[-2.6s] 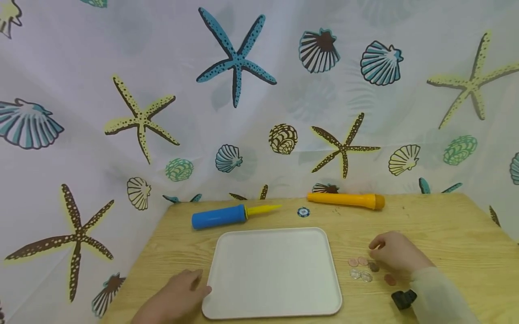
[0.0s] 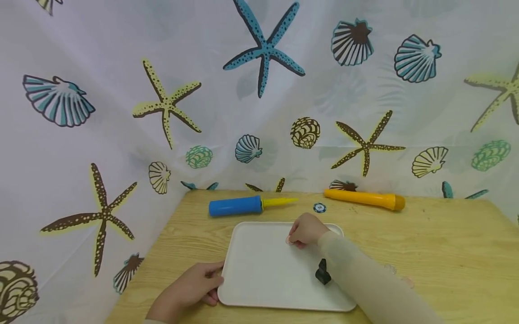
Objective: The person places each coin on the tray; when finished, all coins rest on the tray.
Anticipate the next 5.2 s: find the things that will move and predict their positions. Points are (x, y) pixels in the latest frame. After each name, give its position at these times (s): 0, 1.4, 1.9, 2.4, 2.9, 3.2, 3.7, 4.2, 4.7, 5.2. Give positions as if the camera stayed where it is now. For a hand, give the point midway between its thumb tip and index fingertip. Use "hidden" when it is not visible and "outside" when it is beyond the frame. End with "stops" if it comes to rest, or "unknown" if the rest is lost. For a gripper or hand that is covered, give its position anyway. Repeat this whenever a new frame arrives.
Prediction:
copper coin: (369, 262) (369, 262) (369, 262) (369, 260) (369, 260) (369, 260) (359, 242) (322, 239) (305, 240) (305, 241)
right hand: (273, 232) (336, 227) (344, 248) (342, 249) (343, 250) (347, 250) (333, 233) (302, 231) (287, 231) (288, 233)

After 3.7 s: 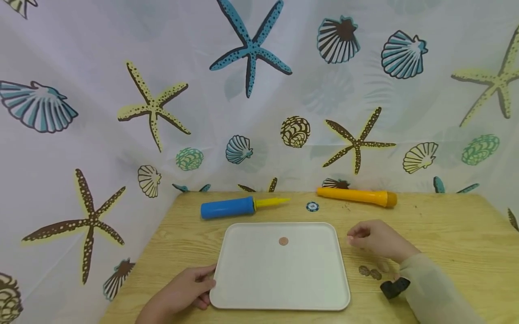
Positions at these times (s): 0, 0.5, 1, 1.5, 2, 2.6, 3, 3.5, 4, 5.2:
copper coin: (350, 240) (314, 238) (298, 239) stops
silver coin: (364, 270) (364, 270) (364, 270) (364, 270) (364, 270) (364, 270) (364, 270) (364, 270) (363, 269) (326, 235)
right hand: (325, 231) (294, 230) (280, 231) (281, 233) (280, 233) (295, 224) (329, 233) (337, 254) (341, 260) (305, 226)

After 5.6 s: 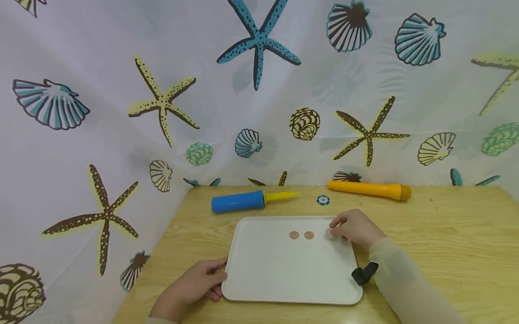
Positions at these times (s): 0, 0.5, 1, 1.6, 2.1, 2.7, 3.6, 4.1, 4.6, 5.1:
silver coin: (398, 262) (398, 262) (398, 262) (398, 262) (398, 262) (397, 262) (397, 262) (396, 262) (375, 249) (332, 247)
right hand: (308, 223) (306, 226) (305, 226) (338, 223) (364, 244) (371, 253) (374, 255) (373, 254) (348, 241) (310, 238)

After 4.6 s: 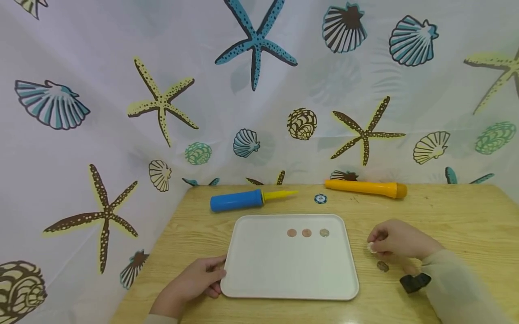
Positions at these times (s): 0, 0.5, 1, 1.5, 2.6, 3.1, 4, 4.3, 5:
silver coin: (371, 247) (329, 245) (298, 249) (290, 248) stops
right hand: (345, 239) (307, 236) (282, 240) (275, 240) (299, 229) (340, 242) (357, 257) stops

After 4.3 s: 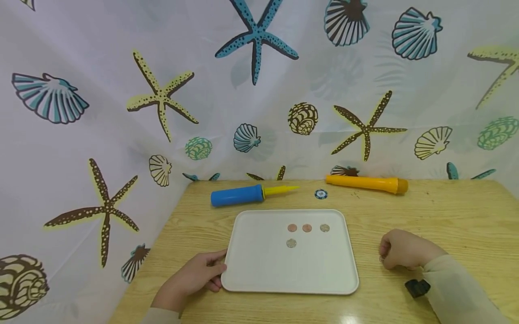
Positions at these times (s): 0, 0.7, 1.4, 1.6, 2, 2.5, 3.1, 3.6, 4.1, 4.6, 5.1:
silver coin: (382, 259) (382, 259) (337, 243) (323, 240) (309, 242) stops
copper coin: (408, 264) (408, 264) (408, 264) (408, 264) (408, 264) (408, 264) (408, 264) (408, 264) (407, 263) (406, 262) (367, 244)
right hand: (359, 252) (359, 250) (316, 233) (304, 231) (292, 233) (292, 232) (335, 228) (369, 244) (377, 253) (375, 251) (339, 235)

